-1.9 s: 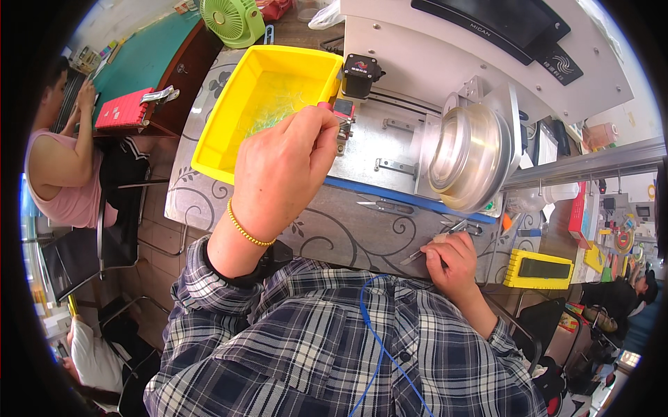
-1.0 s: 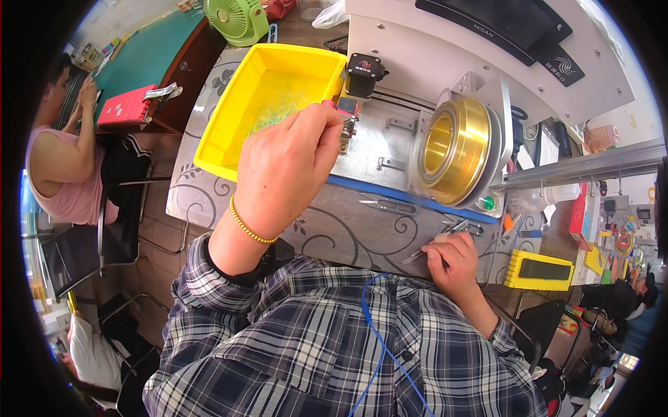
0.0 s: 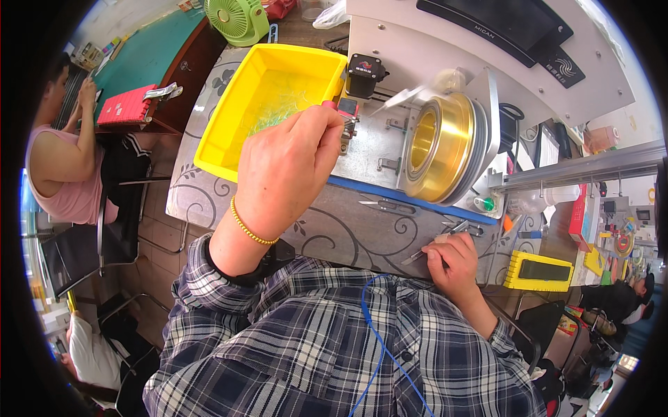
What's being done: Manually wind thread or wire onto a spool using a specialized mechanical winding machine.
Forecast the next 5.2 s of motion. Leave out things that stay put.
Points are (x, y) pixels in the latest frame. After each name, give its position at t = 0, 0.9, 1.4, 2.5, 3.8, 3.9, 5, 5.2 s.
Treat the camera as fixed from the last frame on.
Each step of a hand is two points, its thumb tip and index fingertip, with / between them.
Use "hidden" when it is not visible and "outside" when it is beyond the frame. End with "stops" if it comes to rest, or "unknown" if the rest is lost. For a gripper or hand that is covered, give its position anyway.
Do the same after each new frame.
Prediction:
small white squeeze bottle: (564, 194) (564, 194) (564, 194) (554, 83) (526, 72) (526, 88) (475, 90) (478, 90)
left hand: (333, 130)/(329, 124) (332, 131)/(329, 126) (331, 129)/(325, 125) (350, 133)/(346, 134) (354, 134)/(346, 141) (355, 134)/(346, 142) (352, 137)/(351, 131) (352, 135)/(351, 129)

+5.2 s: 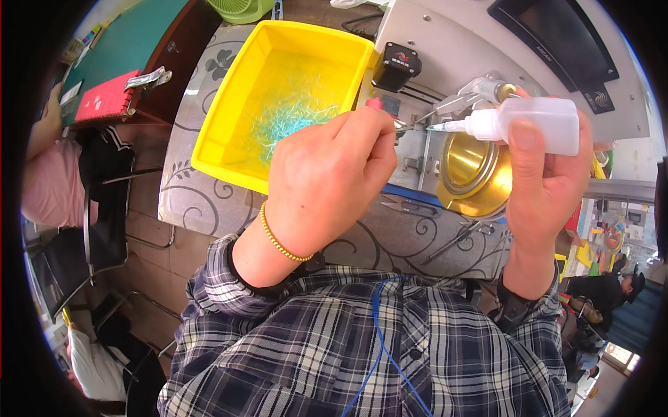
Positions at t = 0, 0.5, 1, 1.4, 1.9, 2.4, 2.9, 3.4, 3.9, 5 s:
small white squeeze bottle: (528, 125) (606, 268) (574, 198) (567, 204) stops
metal thread snips: (410, 208) (410, 208) (410, 208) (410, 208) (399, 200) (405, 204) (434, 220) (434, 161) (439, 147) (462, 149)
left hand: (378, 136)/(379, 131) (354, 135)/(353, 129) (343, 123)/(339, 118) (354, 130)/(348, 126) (396, 106)/(393, 98) (425, 123)/(415, 116) (419, 110)/(410, 106) (424, 107)/(415, 102) (435, 112)/(426, 107) (282, 81)/(284, 75)
right hand: (513, 124)/(535, 95) (614, 279)/(616, 256) (579, 197)/(589, 191) (414, 246)/(423, 230) (400, 219)/(398, 205) (408, 216)/(408, 202) (432, 222)/(439, 212) (435, 175)/(445, 161) (442, 158)/(459, 161) (450, 147)/(460, 134)

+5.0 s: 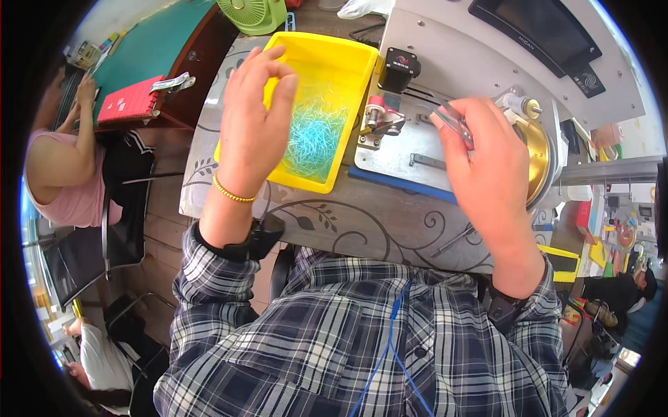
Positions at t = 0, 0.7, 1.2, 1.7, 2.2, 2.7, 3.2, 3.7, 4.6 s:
metal thread snips: (456, 125) (490, 252) (391, 207) stops
left hand: (288, 77)/(290, 74) (348, 176)/(362, 179) (268, 80)/(275, 47) (312, 107)/(321, 104) (362, 141)/(369, 131) (558, 226)/(564, 200) (571, 176)/(562, 178) (532, 209)/(526, 216) (514, 281)/(524, 263)
right hand: (447, 130)/(454, 115) (411, 228)/(419, 213) (401, 216)/(400, 188) (425, 127)/(429, 119) (444, 131)/(454, 125) (592, 194)/(587, 185) (604, 164)/(598, 154) (579, 170)/(576, 167) (603, 313)/(606, 304)

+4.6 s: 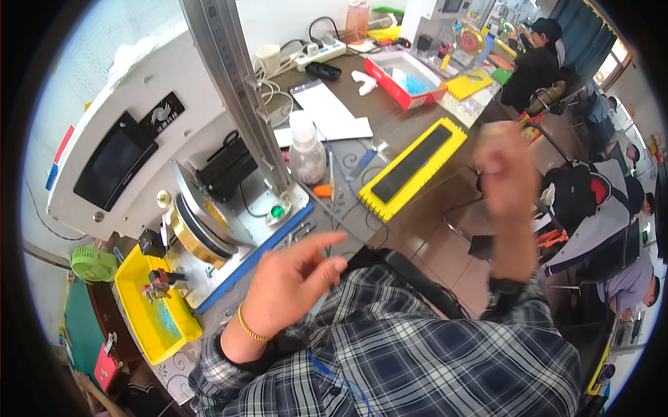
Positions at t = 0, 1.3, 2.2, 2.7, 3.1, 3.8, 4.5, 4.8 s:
left hand: (342, 266)/(341, 238) (321, 303)/(328, 269) (212, 312)/(213, 300) (212, 308)/(214, 298) (214, 305)/(217, 291) (177, 218)/(176, 189) (186, 194)/(181, 175) (187, 189)/(183, 180)
right hand: (504, 140)/(497, 128) (372, 190)/(367, 177) (171, 188)/(159, 177) (161, 186)/(148, 195) (177, 184)/(156, 209) (165, 152)/(134, 172) (173, 151)/(138, 168) (174, 152)/(138, 172)

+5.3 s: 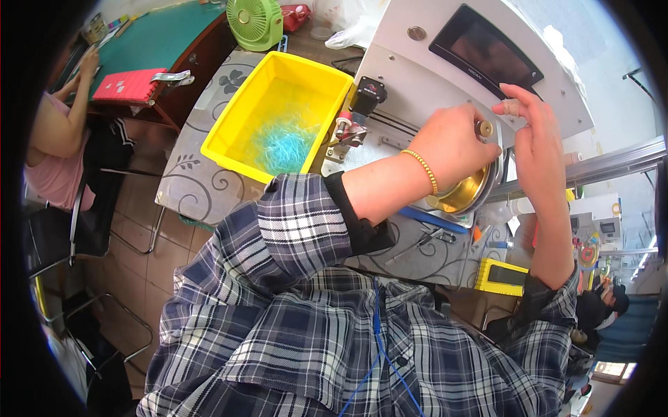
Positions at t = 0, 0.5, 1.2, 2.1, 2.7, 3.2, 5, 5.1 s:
small thread bobbin: (484, 129) (482, 131) (483, 130) (474, 126) (507, 137) (540, 292) (494, 345) (497, 343)
left hand: (492, 153)/(474, 133) (493, 146)/(476, 131) (489, 144)/(474, 128) (391, 188)/(388, 189) (366, 211)/(367, 204) (323, 235)/(322, 230) (522, 388)/(519, 377) (520, 388)/(517, 376)
right hand: (515, 144)/(491, 102) (520, 139)/(501, 98) (518, 140)/(499, 102) (470, 129)/(474, 116) (497, 136)/(500, 124) (556, 270)/(533, 278) (489, 336)/(483, 333) (493, 334)/(487, 331)

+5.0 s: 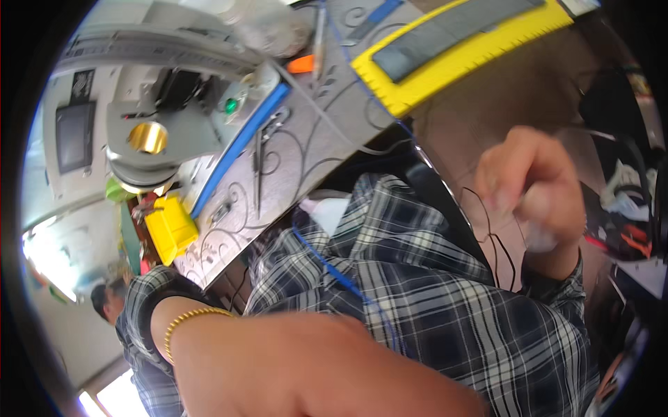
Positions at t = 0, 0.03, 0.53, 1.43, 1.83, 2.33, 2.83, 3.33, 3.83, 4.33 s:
small thread bobbin: (539, 236) (552, 219) hidden hidden hidden hidden hidden hidden hidden hidden
clear plastic bag: hidden hidden hidden (499, 250) (498, 232) (487, 251) (494, 234) (509, 220) hidden hidden
right hand: (518, 204)/(500, 202) (537, 185)/(518, 183) (500, 257)/(491, 256) (499, 260)/(497, 271) (490, 269)/(491, 268) (484, 295)/(487, 304) (490, 264)/(485, 271) (531, 219)/(519, 210) (540, 207)/(537, 181) outside

